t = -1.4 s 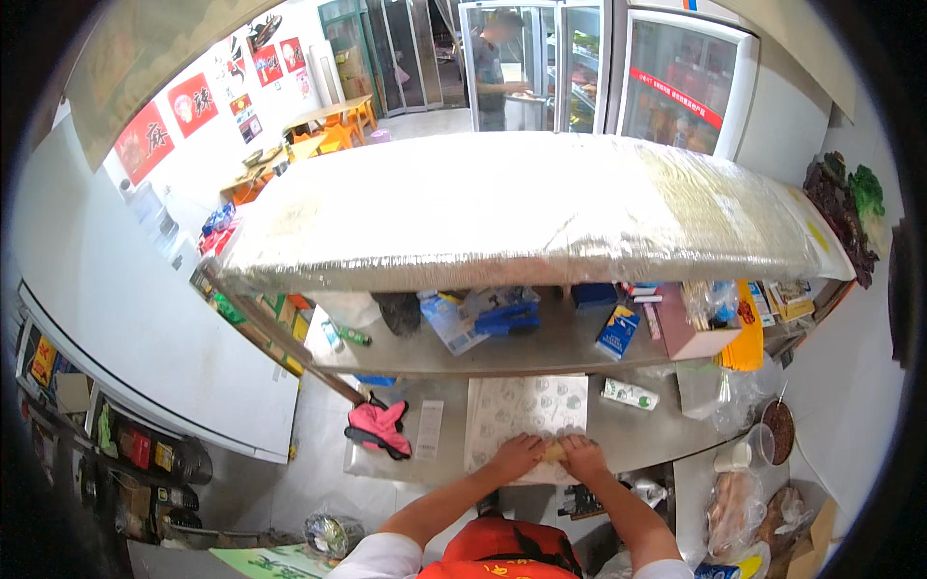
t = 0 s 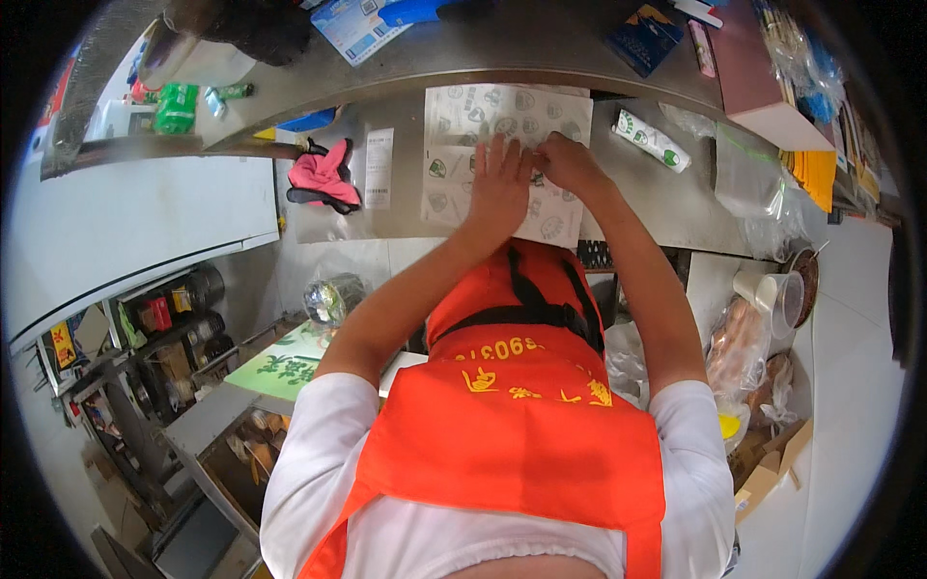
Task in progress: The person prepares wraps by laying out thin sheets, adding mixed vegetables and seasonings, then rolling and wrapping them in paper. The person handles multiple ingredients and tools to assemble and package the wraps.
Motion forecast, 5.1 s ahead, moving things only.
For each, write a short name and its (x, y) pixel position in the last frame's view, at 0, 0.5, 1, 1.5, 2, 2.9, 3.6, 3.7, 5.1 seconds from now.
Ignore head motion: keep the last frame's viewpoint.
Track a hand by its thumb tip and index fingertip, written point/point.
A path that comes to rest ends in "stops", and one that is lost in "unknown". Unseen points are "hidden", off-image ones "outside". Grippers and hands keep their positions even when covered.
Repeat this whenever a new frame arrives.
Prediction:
rolled wrap in printed paper: (521, 166) (509, 163) (508, 164) (528, 171) (528, 170) (575, 131) (641, 180) (643, 177) hidden
printed wrapping paper sheet: (485, 138) (511, 133) (510, 132) (499, 125) (513, 123) hidden hidden hidden hidden
left hand: (518, 177)/(521, 154) (476, 168)/(481, 154) (486, 157)/(478, 161) (514, 200)/(522, 162) (507, 178)/(511, 153) (522, 145)/(529, 111) (608, 176)/(622, 148) (610, 182)/(623, 153) (432, 439)/(427, 435)
right hand: (538, 160)/(540, 155) (531, 185)/(528, 154) (525, 192)/(526, 161) (519, 191)/(517, 148) (520, 179)/(518, 137) (535, 156)/(537, 123) (611, 192)/(629, 158) (611, 189)/(629, 154) (399, 405)/(383, 402)

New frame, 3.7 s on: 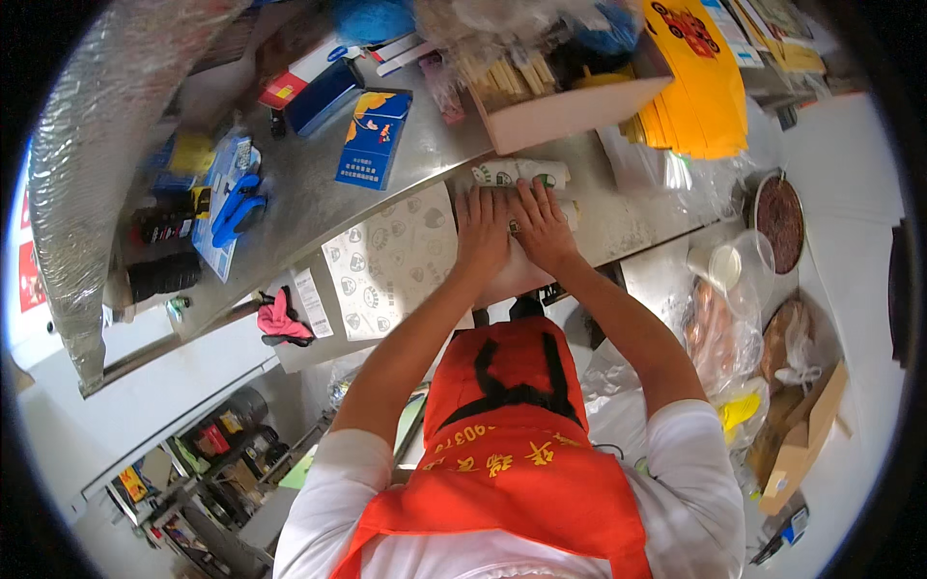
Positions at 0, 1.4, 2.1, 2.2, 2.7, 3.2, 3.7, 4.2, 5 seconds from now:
rolled wrap in printed paper: (521, 217) hidden (517, 194) stops
clear plastic bag: hidden hidden hidden hidden (613, 153) (655, 320) (518, 415) (480, 384) (442, 374)
left hand: (505, 230)/(502, 196) (465, 494)/(461, 490) (423, 440)/(419, 432) (419, 427)/(416, 418) (400, 399)/(401, 389) (420, 361)/(427, 350) (465, 371)/(521, 396) (471, 382)/(478, 379) (425, 354)/(419, 338)
right hand: (514, 232)/(513, 192) (410, 478)/(398, 478) (595, 210)/(583, 205) (642, 174)/(627, 161) (620, 167)/(610, 161) (630, 327)/(623, 329) (569, 447)/(567, 455) (533, 404)/(559, 403) (473, 358)/(479, 335)

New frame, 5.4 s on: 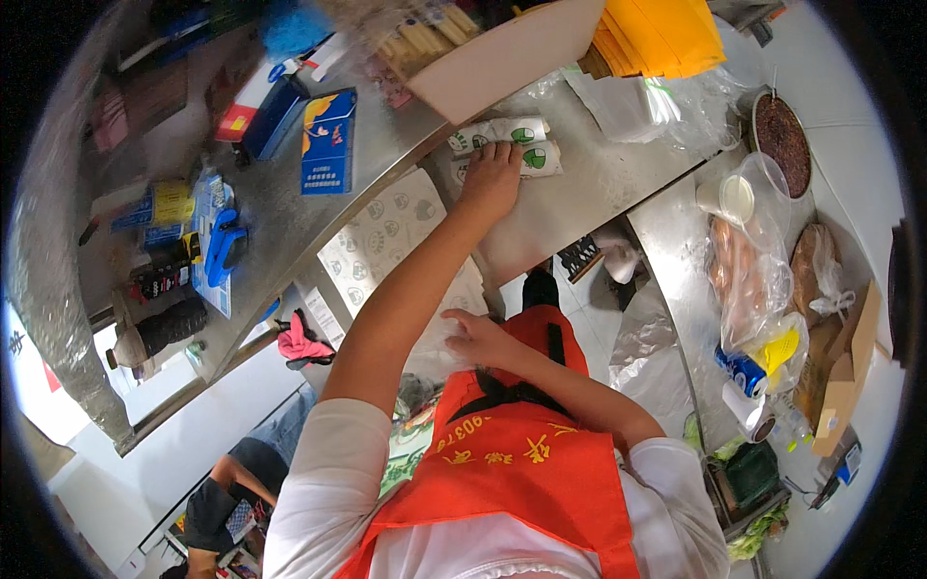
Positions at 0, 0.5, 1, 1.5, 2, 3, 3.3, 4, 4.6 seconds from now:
rolled wrap in printed paper: (514, 162) (500, 236) (388, 318) (443, 264) (438, 267) (429, 273) (429, 273) hidden hidden
rolled wrap in printed paper: (500, 133) (500, 133) (500, 133) (500, 133) (523, 130) (429, 248) (407, 263) hidden hidden
clear plastic bag: (437, 342) (463, 336) (458, 299) (436, 263) (426, 266) (407, 273) (402, 277) (396, 331) (374, 363)
left hand: (514, 178)/(511, 150) (497, 251)/(482, 211) (402, 313)/(377, 299) (433, 278)/(428, 251) (503, 151)/(503, 124) (430, 258)/(417, 232) (376, 273)/(360, 264) (386, 334)/(389, 315) (377, 383)/(376, 375)
right hand: (450, 340)/(446, 312) (449, 288)/(445, 269) (423, 251)/(430, 236) (445, 223)/(449, 221) (417, 300)/(412, 268) (410, 236)/(422, 243) (432, 239)/(425, 231) (401, 305)/(387, 313) (385, 367)/(348, 350)

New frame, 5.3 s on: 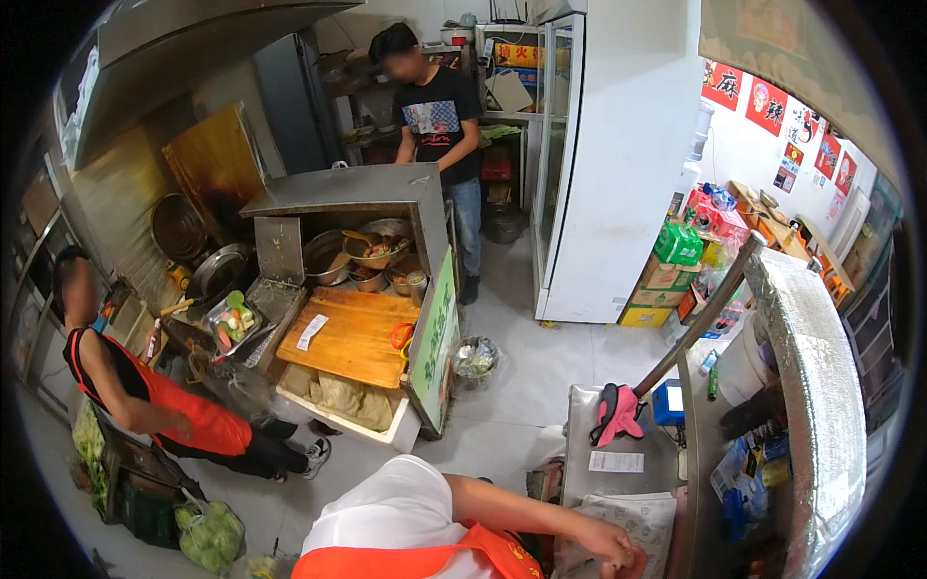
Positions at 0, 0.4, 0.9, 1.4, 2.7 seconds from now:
clear plastic bag: (616, 557) (634, 550) (612, 558) (628, 518) (595, 550)
left hand: (624, 560)/(611, 558) (626, 531)/(618, 535) (622, 540)/(614, 541) (624, 546)/(619, 547) (574, 568)/(606, 562)
right hand: (614, 558)/(626, 548) outside outside (623, 555)/(628, 555) unknown

